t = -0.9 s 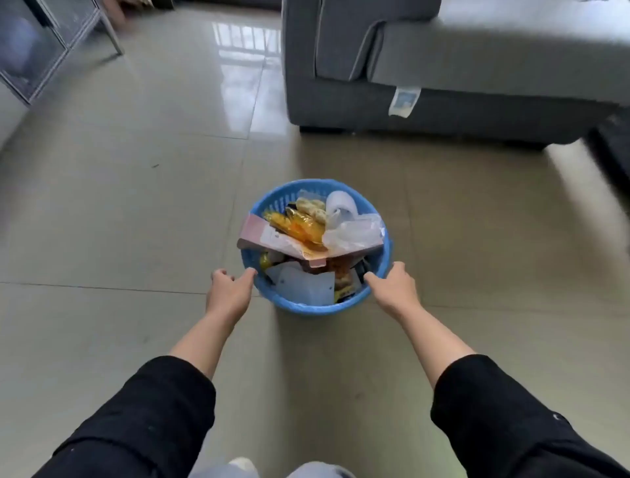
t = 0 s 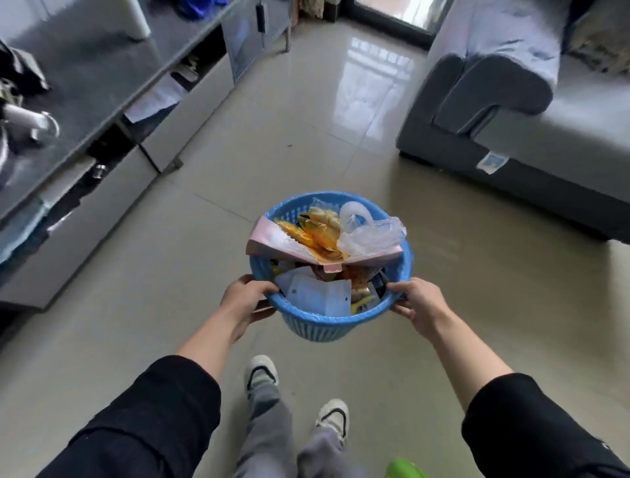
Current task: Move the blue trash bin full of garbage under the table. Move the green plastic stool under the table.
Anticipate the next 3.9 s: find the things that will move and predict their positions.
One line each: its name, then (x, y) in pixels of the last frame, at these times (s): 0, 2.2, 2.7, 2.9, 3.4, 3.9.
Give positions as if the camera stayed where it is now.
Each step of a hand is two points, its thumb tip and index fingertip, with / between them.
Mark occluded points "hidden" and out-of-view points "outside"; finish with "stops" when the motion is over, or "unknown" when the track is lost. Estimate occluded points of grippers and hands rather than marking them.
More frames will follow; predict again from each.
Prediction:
blue trash bin full of garbage: (329, 261) outside outside outside stops
left hand: (275, 288)/(272, 282) outside outside outside outside outside
right hand: (388, 291)/(390, 284) outside outside outside outside outside

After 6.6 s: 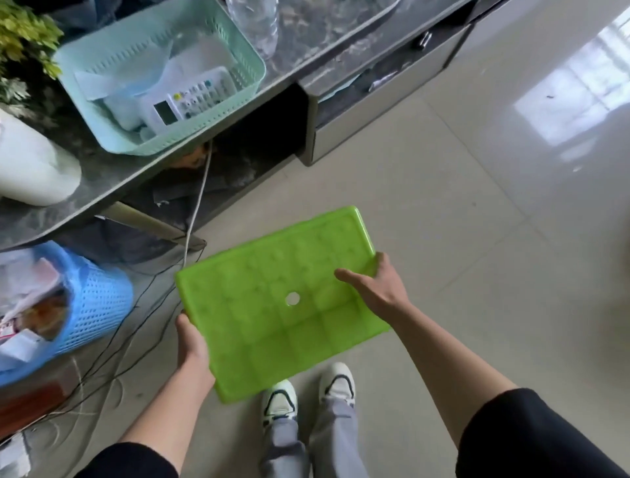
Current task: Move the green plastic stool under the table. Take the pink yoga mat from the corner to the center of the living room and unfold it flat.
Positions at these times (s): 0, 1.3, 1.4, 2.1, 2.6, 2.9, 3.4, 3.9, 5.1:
green plastic stool: (287, 302) (280, 249) (280, 249) hidden hidden hidden hidden hidden hidden
left hand: (187, 314)/(215, 308) (488, 134)/(451, 115) outside unknown
right hand: (335, 269)/(367, 258) (547, 216)/(554, 165) outside unknown

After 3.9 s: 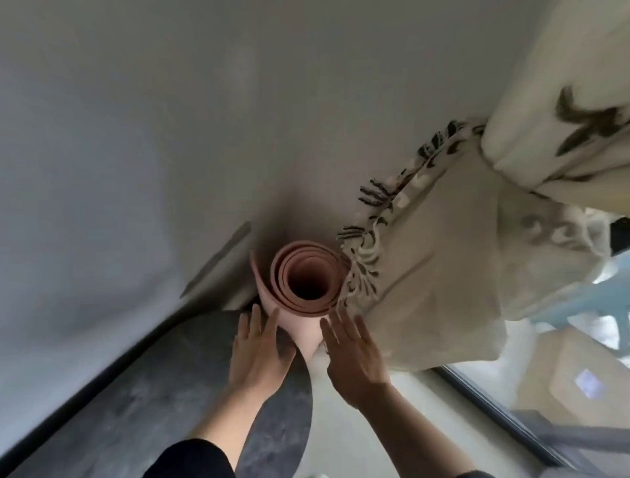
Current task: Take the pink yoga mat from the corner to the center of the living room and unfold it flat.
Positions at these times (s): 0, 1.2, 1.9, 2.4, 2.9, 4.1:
pink yoga mat: (303, 286) (361, 384) outside outside hidden hidden
left hand: (291, 335)/(272, 300) (373, 455)/(359, 426) outside outside unknown
right hand: (329, 366)/(324, 318) (415, 423)/(390, 392) outside unknown

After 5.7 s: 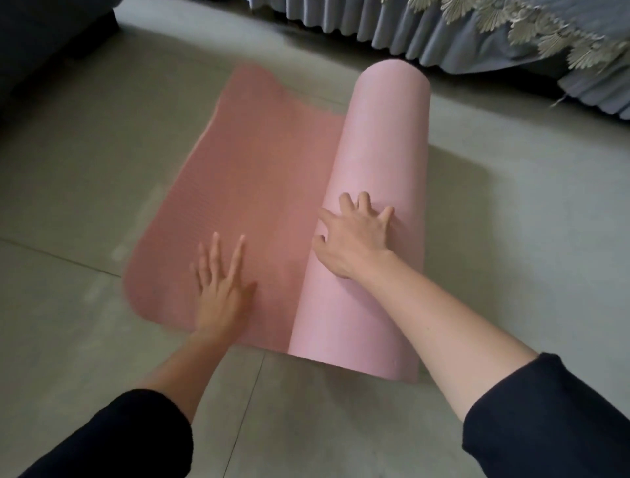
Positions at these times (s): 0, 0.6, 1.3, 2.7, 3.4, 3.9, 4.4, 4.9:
pink yoga mat: (310, 219) (348, 229) (479, 266) outside outside outside outside outside
left hand: (254, 282)/(241, 236) (339, 304)/(329, 278) (545, 333)/(532, 291) outside outside outside outside outside
right hand: (320, 232)/(324, 218) (437, 270)/(472, 242) outside outside outside outside outside outside

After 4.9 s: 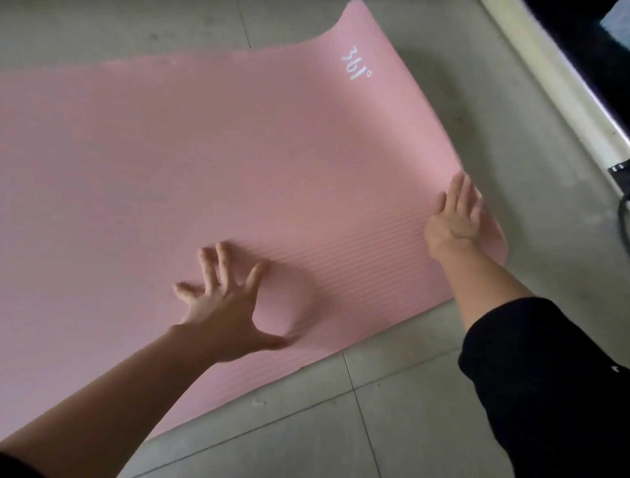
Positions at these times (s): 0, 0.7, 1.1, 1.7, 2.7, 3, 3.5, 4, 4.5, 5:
pink yoga mat: (212, 197) (196, 214) (114, 261) outside (106, 268) (106, 268) (202, 246) (226, 231) (219, 235) (218, 247)
left hand: (292, 344)/(262, 255) (307, 348)/(300, 275) (193, 363)/(222, 298) outside outside (93, 328)/(88, 259) (286, 243)/(268, 224) (290, 234)/(270, 206) (288, 233)/(271, 200) (289, 244)/(276, 210)
right hand: (447, 218)/(453, 185) (417, 210)/(448, 203) (301, 297)/(305, 260) outside outside (242, 289)/(252, 225) (362, 196)/(373, 168) (358, 129)/(365, 105) (368, 140)/(393, 122) (425, 288)/(457, 271)

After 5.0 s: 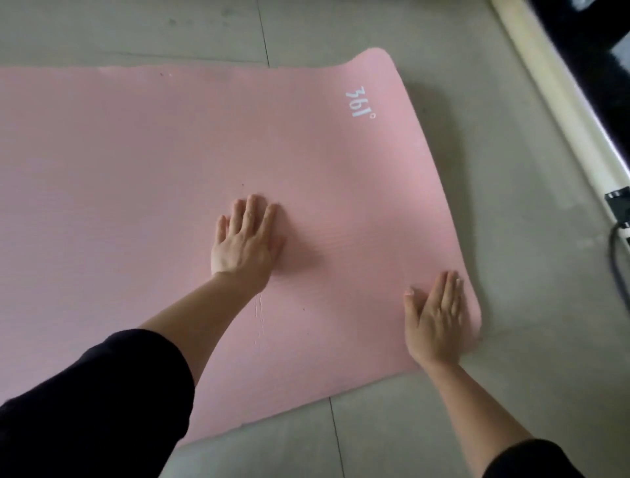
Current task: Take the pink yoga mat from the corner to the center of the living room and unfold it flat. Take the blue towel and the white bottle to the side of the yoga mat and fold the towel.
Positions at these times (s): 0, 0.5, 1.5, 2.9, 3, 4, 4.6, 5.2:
pink yoga mat: (212, 232) (184, 217) stops
left hand: (280, 236)/(271, 202) (199, 304)/(188, 256) unknown
right hand: (409, 293)/(443, 280) (305, 294)/(339, 254) unknown

